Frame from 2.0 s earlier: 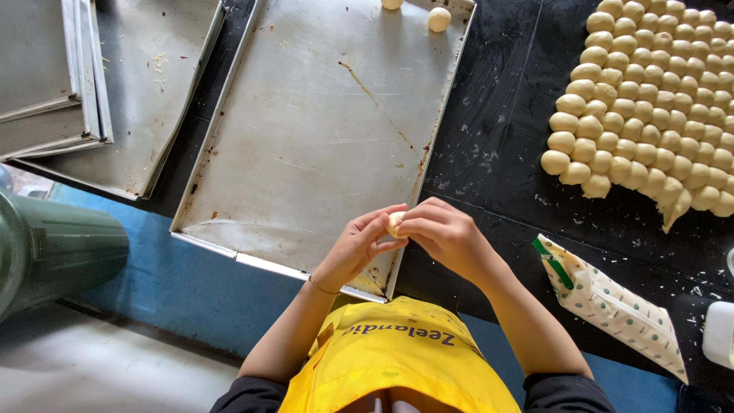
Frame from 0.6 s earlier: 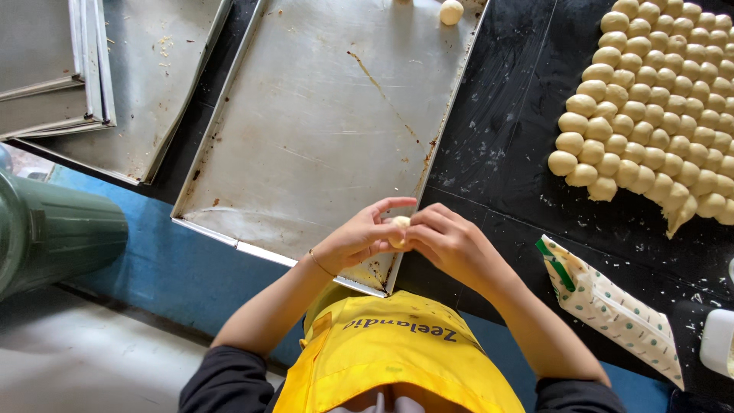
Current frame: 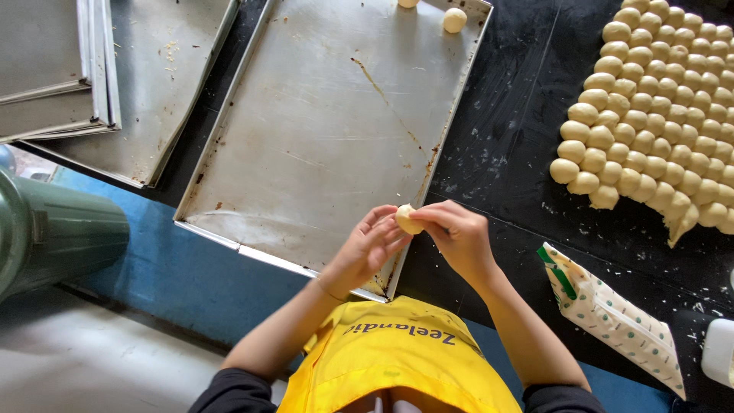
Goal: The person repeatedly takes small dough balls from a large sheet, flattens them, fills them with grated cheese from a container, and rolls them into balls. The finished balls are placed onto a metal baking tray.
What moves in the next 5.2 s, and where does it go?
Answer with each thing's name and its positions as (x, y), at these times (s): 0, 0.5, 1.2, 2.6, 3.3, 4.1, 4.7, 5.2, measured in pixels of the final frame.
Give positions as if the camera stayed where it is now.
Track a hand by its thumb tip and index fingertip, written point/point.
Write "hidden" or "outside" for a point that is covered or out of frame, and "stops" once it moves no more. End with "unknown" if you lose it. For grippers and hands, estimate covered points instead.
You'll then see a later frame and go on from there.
round filled dough ball: (408, 219) (407, 224) (397, 214) (403, 226) (392, 242) (375, 357) (323, 217) (281, 166)
left hand: (390, 221)/(395, 205) (396, 224)/(407, 204) (394, 213)/(403, 191) (389, 221)/(402, 210) (382, 241)/(385, 213) (362, 341)/(374, 321) (308, 218)/(331, 200) (278, 159)/(301, 149)
right hand: (415, 219)/(410, 216) (414, 220)/(407, 224) (402, 225)/(397, 211) (410, 231)/(401, 233) (404, 246)/(393, 246) (384, 370)/(375, 374) (335, 216)/(322, 219) (280, 160)/(268, 158)

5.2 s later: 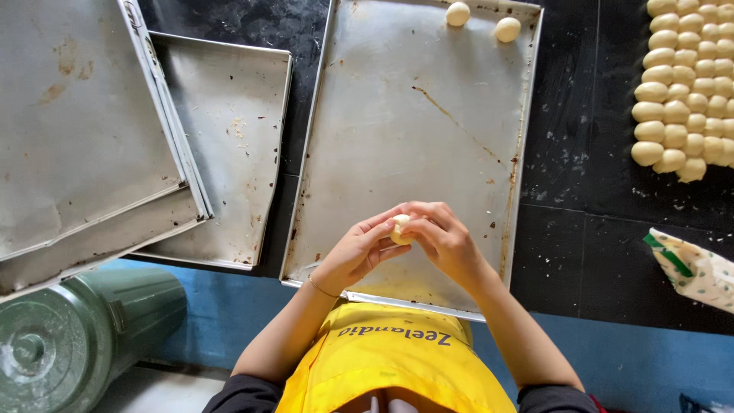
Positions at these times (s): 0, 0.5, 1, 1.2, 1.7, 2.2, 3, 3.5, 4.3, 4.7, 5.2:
round filled dough ball: (401, 229) (390, 224) (390, 214) (392, 209) (433, 15) (418, 1) (420, 8) outside stops
soft pale dough piece: (692, 170) (692, 170) (692, 170) (692, 170) (692, 170) (692, 170) (692, 170) (692, 170) (692, 170) (687, 173) (671, 166)
left hand: (391, 221)/(404, 203) (381, 219)/(401, 203) (366, 186)/(388, 194) (372, 177)/(365, 187) (330, 179)/(342, 171) (333, 168)/(356, 164) (428, 10)/(431, 10) (427, 9)/outside (600, 108)/(647, 95) (657, 229)/(686, 212) (604, 233)/(619, 216)
right hand: (405, 226)/(398, 228) (401, 216)/(387, 217) (410, 216)/(392, 200) (401, 203)/(394, 194) (429, 9)/(431, 2) outside (462, 33)/(457, 3) (511, 59)/(533, 15) outside (659, 190)/(690, 160) (650, 173)/(663, 159)

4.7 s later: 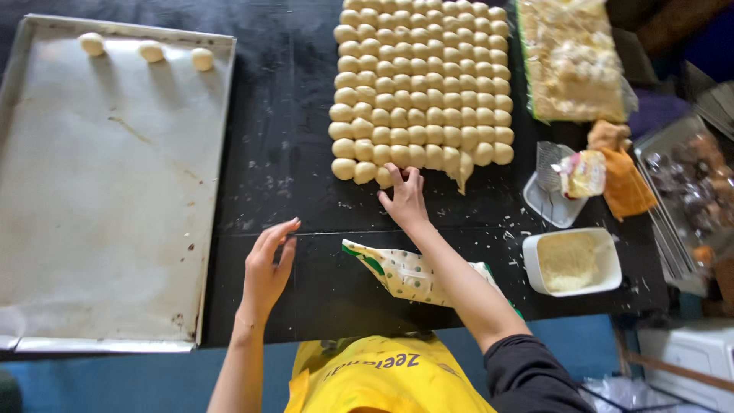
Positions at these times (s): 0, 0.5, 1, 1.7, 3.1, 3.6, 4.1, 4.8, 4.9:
soft pale dough piece: (387, 177) (390, 171) (420, 258) (346, 288) (348, 284) (348, 295) (347, 299) (347, 276) (357, 269)
left hand: (290, 238)/(297, 219) (264, 249)/(266, 231) (330, 277)/(334, 261) (341, 295)/(339, 285) (342, 289)/(337, 264) (339, 298)/(342, 287) (341, 306)/(343, 280) (325, 273)/(304, 244) (322, 267)/(323, 260)
right hand: (382, 195)/(388, 165) (385, 179)/(385, 166) (414, 269)/(411, 253) (353, 287)/(351, 274) (350, 287)/(346, 269) (356, 295)/(352, 288) (353, 305)/(349, 298) (362, 285)/(361, 280) (360, 278)/(357, 273)

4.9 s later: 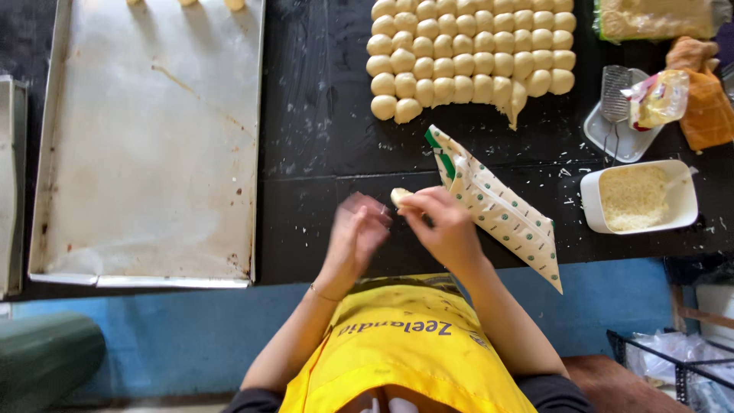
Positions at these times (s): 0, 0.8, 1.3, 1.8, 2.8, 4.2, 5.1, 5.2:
soft pale dough piece: (401, 198) (429, 217) (394, 187) (374, 172) (402, 177) (382, 158) (538, 162) (540, 160)
white and green patterned piping bag: (498, 206) (498, 206) (491, 195) (479, 193) (485, 200) (493, 196) (515, 206) (515, 206)
left hand: (363, 205)/(362, 200) (393, 216)/(422, 195) (389, 205)/(383, 181) (365, 187)/(363, 166) (398, 182)/(393, 165) (370, 175)/(367, 150) (520, 172)/(525, 140) (529, 167)/(531, 136)
right hand: (403, 211)/(400, 205) (448, 222)/(441, 207) (446, 186)/(452, 164) (432, 201)/(430, 177) (431, 203)/(422, 188) (471, 163)/(470, 146) (612, 196)/(610, 190) (630, 193)/(629, 186)

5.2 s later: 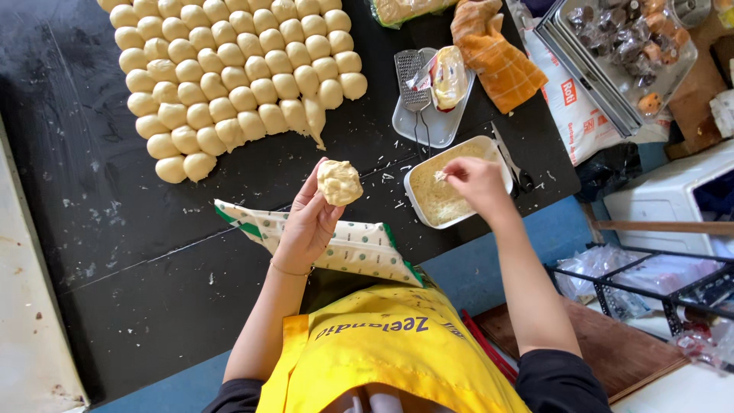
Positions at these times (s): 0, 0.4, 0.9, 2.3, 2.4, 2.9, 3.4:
soft pale dough piece: (338, 182) (366, 178) (417, 179) (434, 180) (435, 178) (447, 160) (450, 155)
pinch of grated cheese: (440, 176) (462, 182) (445, 173) hidden hidden hidden hidden
left hand: (327, 195)/(323, 161) (349, 185)/(355, 160) (398, 183)/(407, 161) (412, 176)/(416, 160) (410, 174)/(411, 158) (432, 163)/(417, 153) (439, 178)/(433, 148)
right hand: (449, 180)/(445, 173) (465, 186)/(461, 174) (455, 176)/(455, 165) (457, 179)/(456, 173) (461, 177)/(458, 171) (460, 166)/(460, 152) (442, 160)/(454, 146)

